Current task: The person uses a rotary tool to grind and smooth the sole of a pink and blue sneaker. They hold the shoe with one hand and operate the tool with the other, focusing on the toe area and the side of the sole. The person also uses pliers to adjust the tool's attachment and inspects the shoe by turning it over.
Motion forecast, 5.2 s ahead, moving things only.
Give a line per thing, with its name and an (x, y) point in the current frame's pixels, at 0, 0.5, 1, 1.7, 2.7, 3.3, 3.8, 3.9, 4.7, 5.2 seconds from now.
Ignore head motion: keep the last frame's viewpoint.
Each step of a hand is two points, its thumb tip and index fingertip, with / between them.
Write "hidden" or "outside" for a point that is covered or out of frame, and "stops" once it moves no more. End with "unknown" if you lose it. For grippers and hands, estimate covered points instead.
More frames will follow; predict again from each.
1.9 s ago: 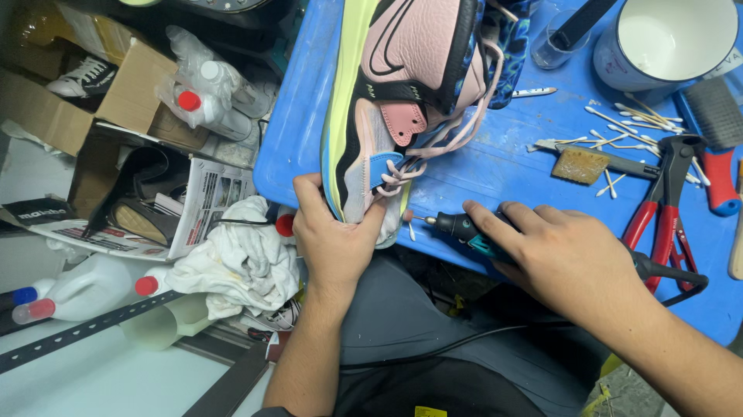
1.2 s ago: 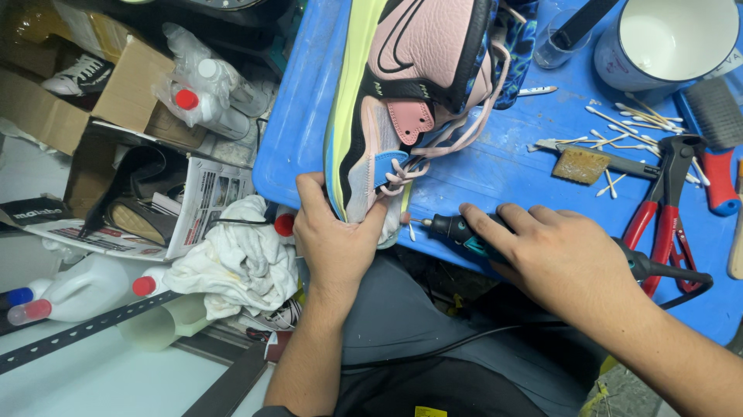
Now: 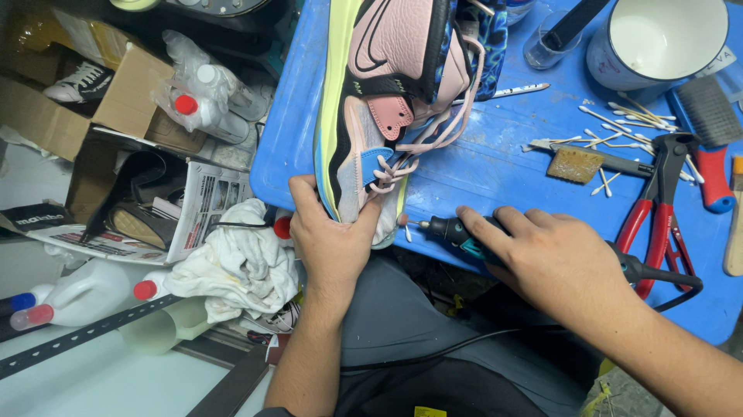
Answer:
pink and blue sneaker: (392, 95) (382, 96) (363, 97) (356, 102) (370, 100) (385, 97) (385, 97) (385, 98) (379, 102) (377, 102)
teal and black rotary tool: (513, 248) (514, 249) (533, 257) (549, 268) (538, 268) (553, 274) (558, 272) (554, 274) (544, 283) (543, 283)
left hand: (380, 189)/(329, 185) (377, 191)/(326, 181) (374, 192)/(317, 175) (360, 238)/(343, 222) (415, 234)/(427, 223) (442, 233)/(447, 222) (442, 234)/(458, 216) (446, 234)/(459, 217) stops
right hand: (496, 271)/(462, 209) (495, 272)/(460, 211) (507, 278)/(488, 210) (511, 288)/(516, 214) (506, 290)/(500, 213) (518, 292)/(522, 223) (523, 289)/(530, 223) (524, 292)/(529, 224) (514, 297)/(515, 230) (514, 297)/(513, 231)

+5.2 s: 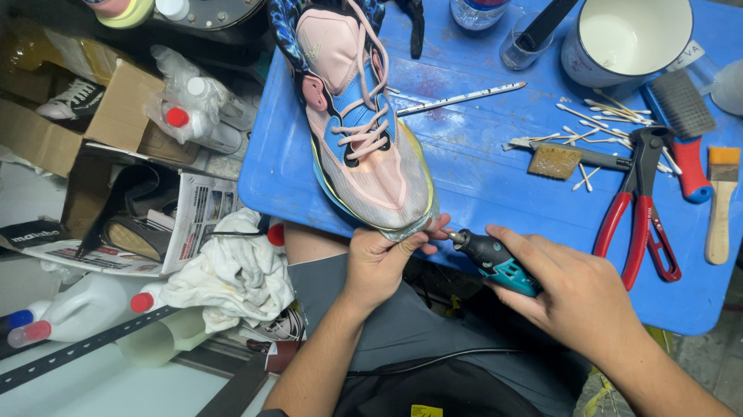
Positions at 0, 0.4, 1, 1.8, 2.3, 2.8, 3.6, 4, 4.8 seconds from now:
teal and black rotary tool: (522, 276) (528, 272) (529, 272) (526, 274) (526, 276) (536, 275) (561, 229) (556, 235) (558, 222)
left hand: (426, 234)/(438, 220) (426, 234)/(439, 215) (428, 231)/(441, 215) (431, 232)/(443, 214) (433, 234)/(445, 218) (435, 232)/(448, 215) (420, 233)/(429, 219) (419, 233)/(430, 220) (413, 236)/(423, 226)
right hand: (496, 291)/(491, 226) (495, 286)/(495, 225) (504, 287)/(498, 221) (493, 286)/(496, 225) (494, 287)/(497, 229) (506, 288)/(507, 226) (559, 252)/(509, 185) (550, 256)/(506, 192) (543, 245)/(511, 179)

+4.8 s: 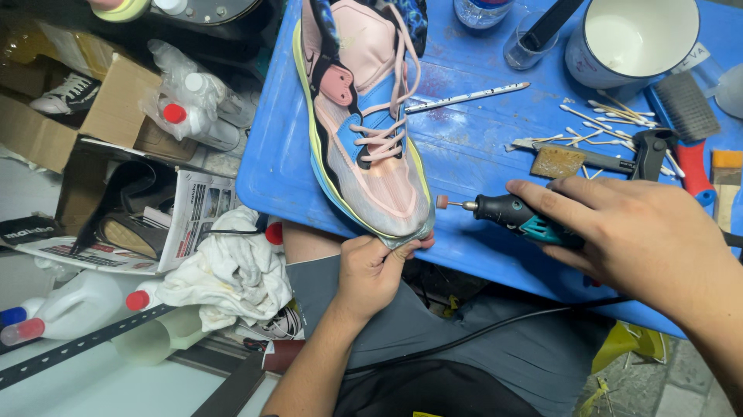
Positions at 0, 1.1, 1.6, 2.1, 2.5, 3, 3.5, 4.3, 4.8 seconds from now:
pink and blue sneaker: (363, 107) (361, 112) (376, 98) (380, 99) (381, 98) (380, 98) (374, 100) stops
teal and black rotary tool: (562, 228) (560, 287) (549, 285) (543, 282) (544, 282) (545, 283) (581, 279) (545, 234) (549, 231)
left hand: (416, 240)/(426, 231) (417, 231)/(432, 224) (446, 229)/(450, 226) (447, 231)/(450, 227) (447, 232)/(450, 229) (446, 232)/(449, 229) (444, 238)/(444, 230) (534, 334)/(511, 261) (533, 323)/(512, 251)
right hand: (547, 250)/(515, 184) (531, 299)/(534, 236) (515, 292)/(531, 234) (513, 289)/(524, 231) (513, 287)/(522, 227) (514, 288)/(524, 227) (546, 295)/(569, 233) (565, 208)/(521, 184) (573, 207)/(526, 178)

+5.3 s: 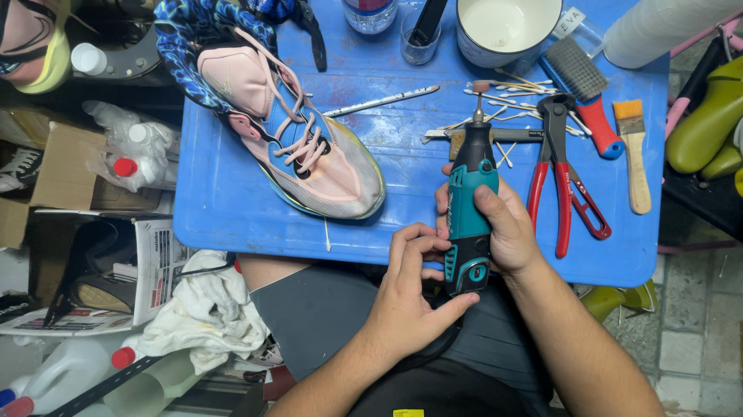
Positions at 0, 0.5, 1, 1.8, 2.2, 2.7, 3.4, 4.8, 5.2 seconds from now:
teal and black rotary tool: (471, 213) (475, 228) (472, 231) (467, 232) (470, 231) (516, 214) (495, 216) (495, 234) (497, 233)
left hand: (475, 301)/(445, 241) (430, 182)/(439, 170) (441, 140)/(472, 140) (454, 106)/(474, 107) (451, 111)/(475, 113) (518, 321)/(463, 217) (493, 306)/(449, 218) (499, 324)/(450, 227) (501, 325)/(449, 229)
right hand: (485, 188)/(448, 168) (491, 217)/(445, 194) (487, 220)/(442, 202) (482, 219)/(437, 200) (482, 213)/(438, 199) (562, 179)/(489, 177) (521, 186)/(470, 175) (524, 218)/(470, 199) (528, 219)/(472, 201)

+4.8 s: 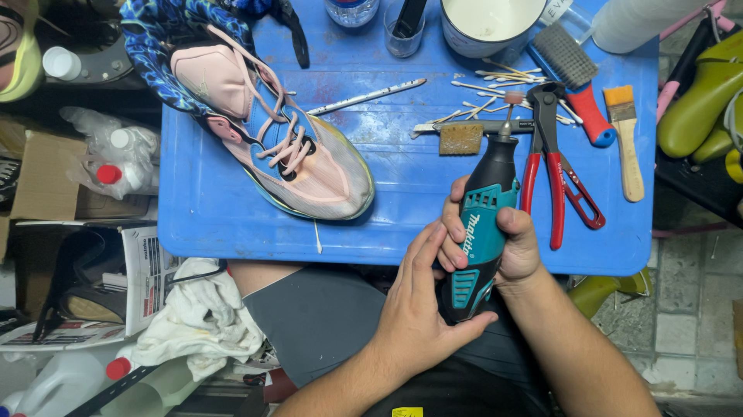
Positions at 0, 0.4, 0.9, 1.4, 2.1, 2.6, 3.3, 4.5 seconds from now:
teal and black rotary tool: (483, 229) (485, 228) (485, 231) (531, 218) (496, 221) (487, 218) (480, 231) (512, 229)
left hand: (492, 320)/(437, 225) (494, 321)/(437, 227) (364, 234)/(384, 212) (368, 210)/(378, 200) (368, 215)/(380, 203) (368, 216)/(379, 200) (367, 217)/(381, 202) (376, 214)/(393, 204)
right hand: (511, 213)/(456, 195) (516, 213)/(458, 197) (494, 219)/(453, 201) (499, 251)/(501, 192) (477, 250)/(485, 197) (469, 245)/(474, 186) (456, 257)/(458, 197) (476, 251)/(496, 194)

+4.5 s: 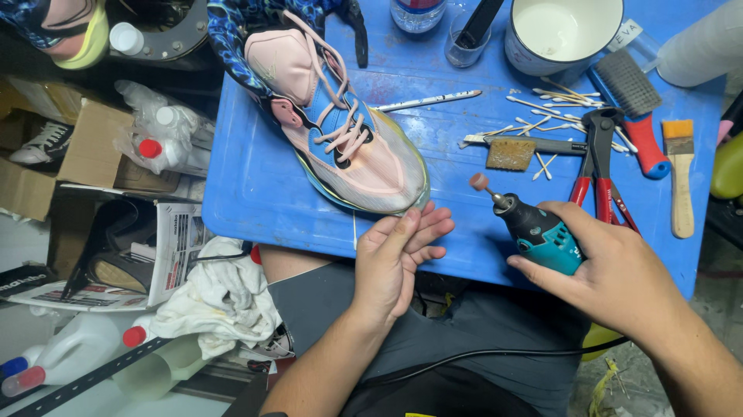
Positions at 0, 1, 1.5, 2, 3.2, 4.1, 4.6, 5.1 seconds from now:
teal and black rotary tool: (553, 248) (521, 252) (519, 250) (517, 248) (463, 279) (446, 280) (455, 271) (465, 272)
left hand: (414, 215)/(431, 208) (429, 199)/(424, 163) (428, 203)/(424, 179) (425, 202)/(422, 187) (408, 197)/(383, 156) (413, 194)/(385, 152) (405, 197)/(383, 153) (399, 203)/(376, 159)
right hand: (512, 265)/(539, 211) (492, 263)/(496, 227) (493, 261)/(496, 226) (488, 261)/(494, 226) (427, 291)/(444, 236) (410, 290)/(429, 238) (418, 281)/(439, 229) (427, 279)/(454, 226)

